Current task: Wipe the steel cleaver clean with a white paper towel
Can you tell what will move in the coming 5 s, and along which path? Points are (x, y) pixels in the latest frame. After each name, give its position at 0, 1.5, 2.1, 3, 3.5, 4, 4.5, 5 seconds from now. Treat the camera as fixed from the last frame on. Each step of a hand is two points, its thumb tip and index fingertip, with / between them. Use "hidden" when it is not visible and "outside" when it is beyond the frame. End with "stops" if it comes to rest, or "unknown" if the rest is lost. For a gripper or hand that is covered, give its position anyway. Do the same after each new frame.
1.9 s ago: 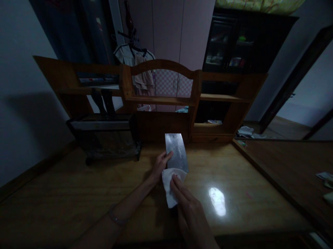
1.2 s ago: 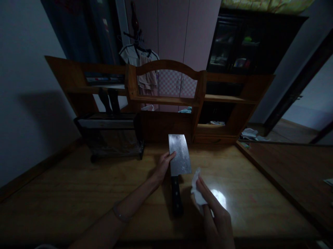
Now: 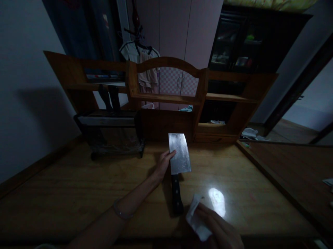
white paper towel: (197, 217) (180, 207) (175, 203) (190, 216) (187, 197) (176, 199) (177, 210) (179, 208)
right hand: (212, 229)/(196, 209) (194, 225)/(182, 200) (189, 222)/(174, 200) (202, 236)/(191, 215) (200, 220)/(192, 194) (188, 222)/(185, 196) (193, 227)/(181, 206) (195, 230)/(185, 208)

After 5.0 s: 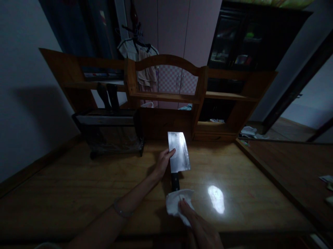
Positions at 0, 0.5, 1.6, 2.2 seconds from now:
white paper towel: (179, 205) (181, 194) (180, 211) (193, 202)
right hand: (194, 226)/(185, 205) (189, 215)/(179, 193) (190, 230)/(177, 213) (205, 222)/(193, 202)

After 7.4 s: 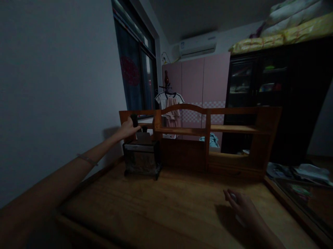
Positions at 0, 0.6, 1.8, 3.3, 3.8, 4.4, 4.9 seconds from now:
white paper towel: (239, 213) (238, 213) hidden (239, 210) (219, 224) (245, 230) (232, 220)
steel cleaver with hole in blade: hidden hidden (140, 136) (157, 103) (184, 176) (210, 207) (203, 211)
left hand: (140, 127)/(135, 120) (143, 139)/(138, 134) (150, 131)/(141, 124) (153, 70)/(145, 69) (166, 182)/(158, 174) outside/(184, 197) (207, 192)/(211, 199)

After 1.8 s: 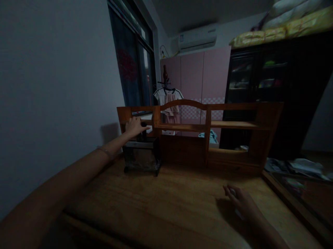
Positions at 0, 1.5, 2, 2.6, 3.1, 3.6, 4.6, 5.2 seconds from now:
white paper towel: hidden (239, 204) (221, 218) (246, 223) (233, 214) (229, 192) (217, 187) (196, 178)
steel cleaver with hole in blade: (139, 133) (157, 97) (187, 172) (211, 201) (204, 206) (199, 198) (197, 198) (200, 204)
left hand: (149, 128)/(140, 120) (152, 61)/(144, 60) (169, 178)/(160, 171) outside/(185, 192) (208, 188)/(212, 194) (199, 184)/(200, 190) (198, 184)/(200, 189) (203, 204)/(206, 197)

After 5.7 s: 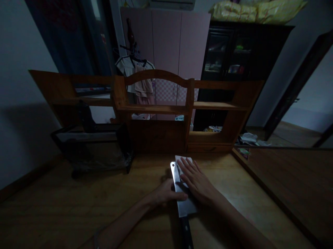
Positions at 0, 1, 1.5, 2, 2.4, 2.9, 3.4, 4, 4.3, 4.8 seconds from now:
left hand: (188, 197)/(191, 190) (187, 198)/(190, 186) (187, 197)/(190, 184) (187, 200)/(190, 189) (187, 200)/(190, 192) (186, 198)/(190, 185) (185, 194)/(187, 183) (186, 194)/(188, 184) (186, 189)/(188, 181) (183, 181)/(186, 183)
right hand: (182, 178)/(179, 162) (183, 182)/(175, 169) (182, 181)/(174, 169) (182, 180)/(173, 169) (182, 181)/(174, 168) (180, 183)/(172, 170) (186, 179)/(182, 165) (182, 184)/(178, 165) (183, 181)/(177, 167) (183, 185)/(180, 166)

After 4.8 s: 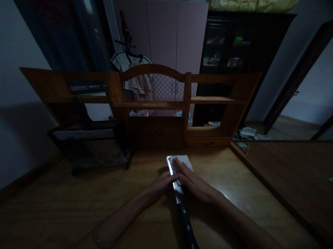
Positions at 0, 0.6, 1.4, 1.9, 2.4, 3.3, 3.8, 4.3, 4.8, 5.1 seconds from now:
white paper towel: (182, 167) (181, 166) (181, 166) (180, 165) (180, 165) (181, 168) (178, 169) (179, 168) (174, 168) (177, 170)
left hand: (181, 174)/(184, 176) (178, 175)/(181, 174) (178, 173)/(181, 174) (177, 170)/(180, 170) (174, 167)/(179, 169) (184, 189)/(186, 179) (184, 190)/(188, 179) (184, 189)/(186, 178) (185, 191)/(188, 174) (185, 187)/(187, 175)
right hand: (181, 178)/(178, 160) (180, 176)/(174, 163) (180, 179)/(177, 160) (180, 179)/(176, 161) (180, 179)/(176, 161) (179, 181)/(176, 162) (178, 182)/(172, 167) (179, 176)/(173, 164) (179, 182)/(170, 168) (182, 182)/(172, 174)

